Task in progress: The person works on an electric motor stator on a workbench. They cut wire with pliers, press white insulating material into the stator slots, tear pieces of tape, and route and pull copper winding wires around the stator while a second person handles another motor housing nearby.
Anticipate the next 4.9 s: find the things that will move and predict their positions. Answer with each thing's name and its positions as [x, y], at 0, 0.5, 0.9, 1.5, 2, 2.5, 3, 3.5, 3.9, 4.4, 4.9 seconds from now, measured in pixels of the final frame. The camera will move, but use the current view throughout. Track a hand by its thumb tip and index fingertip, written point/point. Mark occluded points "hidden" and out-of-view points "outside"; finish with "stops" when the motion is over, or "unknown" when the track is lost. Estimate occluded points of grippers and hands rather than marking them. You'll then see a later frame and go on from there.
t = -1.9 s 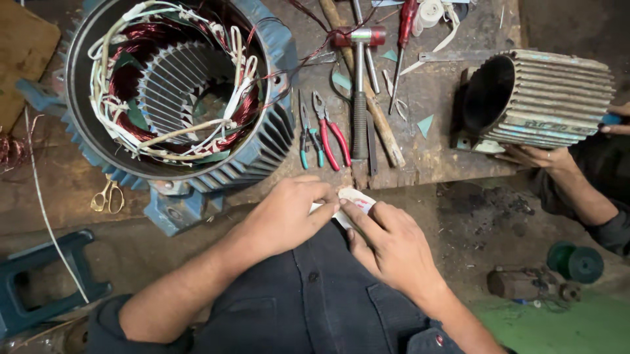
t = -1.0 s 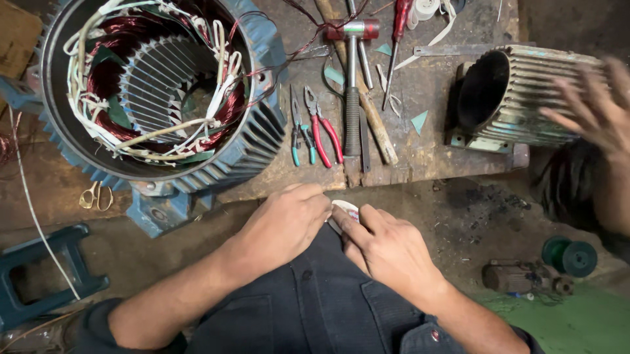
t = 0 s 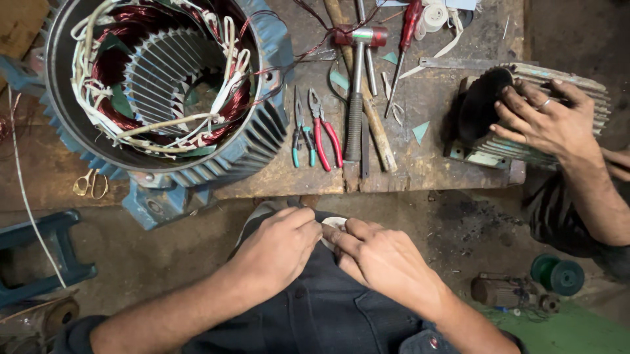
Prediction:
roll of white masking tape: [335, 229] [330, 207] [328, 181] [349, 160] [360, 122] [352, 126] [351, 126] [347, 126] [345, 127] stops
flat steel knife blade: [365, 148] [365, 148] [365, 148] [370, 159] [373, 167] [365, 162] [366, 168] [373, 187] [338, 163] [324, 159] [325, 165]
left hand: [317, 239]/[312, 239] [316, 205]/[313, 202] [320, 175]/[317, 173] [338, 140]/[330, 140] [341, 126]/[336, 123] [324, 147]/[325, 140] [323, 146]/[323, 141] [320, 147]/[318, 142] stops
right hand: [340, 256]/[329, 230] [352, 211]/[346, 191] [363, 156]/[372, 147] [366, 163]/[366, 147] [362, 174]/[373, 165] [370, 168]/[373, 155] [366, 196]/[377, 169] [385, 208]/[388, 208] [350, 179]/[357, 177] [346, 185]/[342, 160] [346, 186]/[336, 158]

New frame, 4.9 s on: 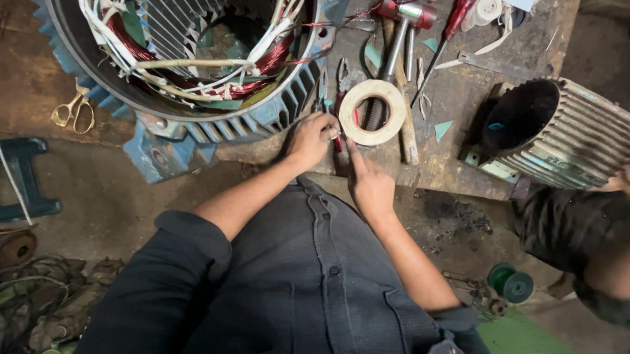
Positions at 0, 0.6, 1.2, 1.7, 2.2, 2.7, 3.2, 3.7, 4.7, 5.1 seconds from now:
flat steel knife blade: [344, 144] [344, 147] [331, 125] [332, 137] [337, 149] [357, 158] [374, 120] stops
strip of white masking tape: hidden hidden hidden hidden [330, 128] [335, 144] [336, 155] [317, 152] [337, 181] [334, 161]
left hand: [340, 125]/[338, 122] [337, 120]/[335, 115] [332, 115]/[331, 111] [332, 116]/[332, 112] [334, 111]/[334, 109] [336, 136]/[335, 129] [331, 146]/[327, 141] [316, 145]/[309, 139] [325, 188]/[317, 178] [318, 167]/[311, 156]
right hand: [353, 170]/[350, 139] [353, 176]/[347, 145] [343, 145]/[335, 114] [342, 152]/[338, 125] [343, 171]/[343, 139] [358, 160]/[366, 149] [355, 162]/[357, 152] [374, 162]/[377, 156] [373, 179]/[370, 178] [334, 167]/[334, 164]

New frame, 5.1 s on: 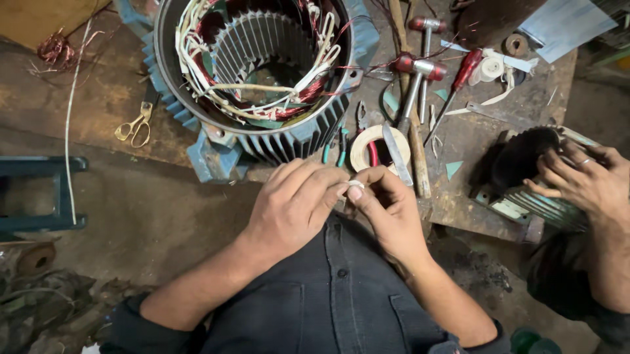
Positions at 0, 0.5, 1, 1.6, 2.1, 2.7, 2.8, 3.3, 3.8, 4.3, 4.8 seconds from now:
strip of white masking tape: [353, 186] [326, 199] [355, 193] [311, 204] [268, 160] [263, 148] [265, 148] [257, 143] [258, 164] [274, 132] [280, 115]
blue motor stator with copper windings: [258, 59] [258, 59] [258, 59] [258, 59] [250, 38] [247, 24] [245, 23] [221, 16] [247, 30] [253, 33] [258, 36]
left hand: [340, 187]/[336, 177] [306, 204]/[319, 168] [343, 205]/[341, 185] [295, 200]/[291, 185] [234, 101]/[234, 73] [263, 115]/[277, 90] [263, 118]/[275, 96] [254, 130]/[269, 102] [259, 129]/[256, 100] [257, 126]/[255, 103] [267, 130]/[261, 106]
right hand: [353, 193]/[353, 191] [351, 193]/[353, 194] [360, 201]/[363, 196] [316, 213]/[321, 203] [291, 142]/[327, 136] [297, 134]/[335, 138] [298, 137]/[337, 143] [309, 144]/[300, 139] [312, 97]/[293, 76] [297, 118]/[296, 105] [296, 107]/[305, 106]

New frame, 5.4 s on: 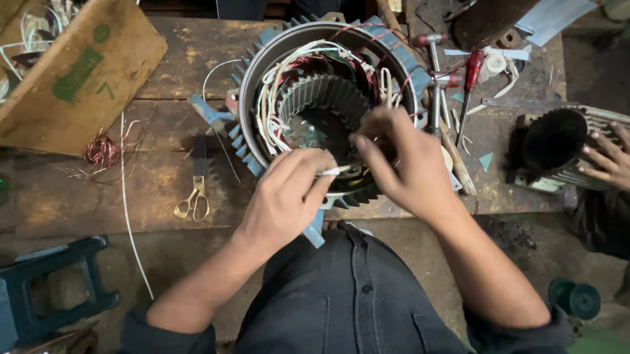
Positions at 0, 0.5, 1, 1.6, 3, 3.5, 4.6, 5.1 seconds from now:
strip of white masking tape: [336, 171] [328, 186] [340, 155] [329, 151] [330, 169] [356, 174] [337, 168] [334, 156]
left hand: [329, 179]/[325, 164] [318, 174]/[325, 166] [319, 180]/[319, 169] [328, 181]/[323, 160] [332, 175]/[329, 163] [326, 169]/[326, 160] [326, 163]/[331, 148] [332, 169]/[328, 154]
right hand: [361, 144]/[366, 123] [345, 179]/[335, 181] [354, 147]/[349, 135] [341, 139]/[341, 133] [362, 166]/[352, 129] [355, 170]/[352, 159] [354, 169]/[353, 163] [338, 136]/[329, 124]

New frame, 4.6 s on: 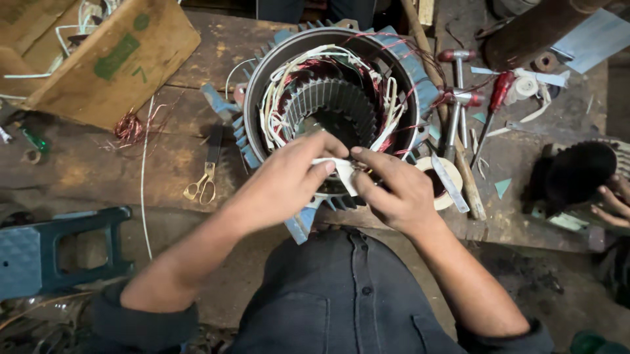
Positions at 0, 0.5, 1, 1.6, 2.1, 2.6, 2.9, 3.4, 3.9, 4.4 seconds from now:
strip of white masking tape: [343, 172] [340, 160] [333, 164] [341, 165] [326, 170] [314, 171] [322, 172] [331, 179] [349, 191] [359, 184]
blue motor stator with copper windings: [332, 114] [326, 113] [322, 113] [325, 114] [323, 116] [323, 114] [323, 114] [323, 116] [328, 122] [330, 127]
left hand: [332, 166]/[339, 152] [336, 172]/[334, 157] [321, 161]/[324, 155] [331, 181]/[335, 156] [335, 176]/[334, 167] [319, 181]/[315, 161] [304, 186]/[311, 159] [295, 189]/[297, 166] [311, 203]/[324, 188] [334, 199]/[342, 183]
right hand: [360, 175]/[359, 169] [347, 141]/[340, 128] [349, 175]/[340, 163] [354, 154]/[346, 146] [351, 185]/[347, 163] [341, 180]/[337, 162] [348, 172]/[346, 161] [404, 168]/[398, 159] [410, 187]/[383, 179] [416, 180]/[386, 174]

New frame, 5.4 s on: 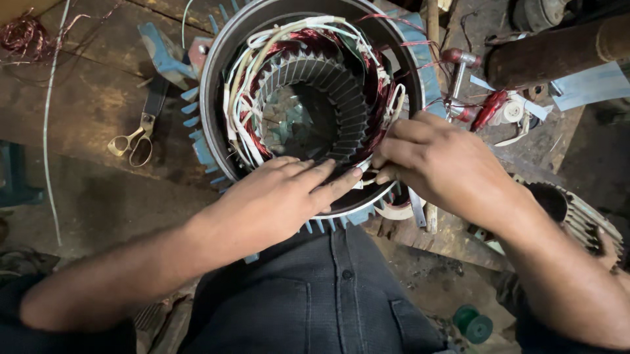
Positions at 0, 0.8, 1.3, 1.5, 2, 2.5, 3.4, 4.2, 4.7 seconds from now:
strip of white masking tape: [362, 183] [345, 187] [347, 182] [358, 175] [340, 175] [329, 183] [317, 180] stops
left hand: [316, 205]/[354, 167] [328, 204]/[340, 175] [324, 194]/[334, 158] [336, 187]/[342, 144] [319, 192]/[309, 157] [322, 196]/[302, 179] [297, 45]/[314, 0] [238, 136]/[209, 74] [276, 212]/[239, 164]
right hand: [387, 178]/[383, 157] [376, 178]/[363, 156] [383, 169]/[360, 153] [383, 170]/[361, 149] [381, 165]/[358, 145] [333, 241]/[337, 163] [320, 232]/[331, 158] [419, 192]/[432, 180] [365, 186]/[378, 167]

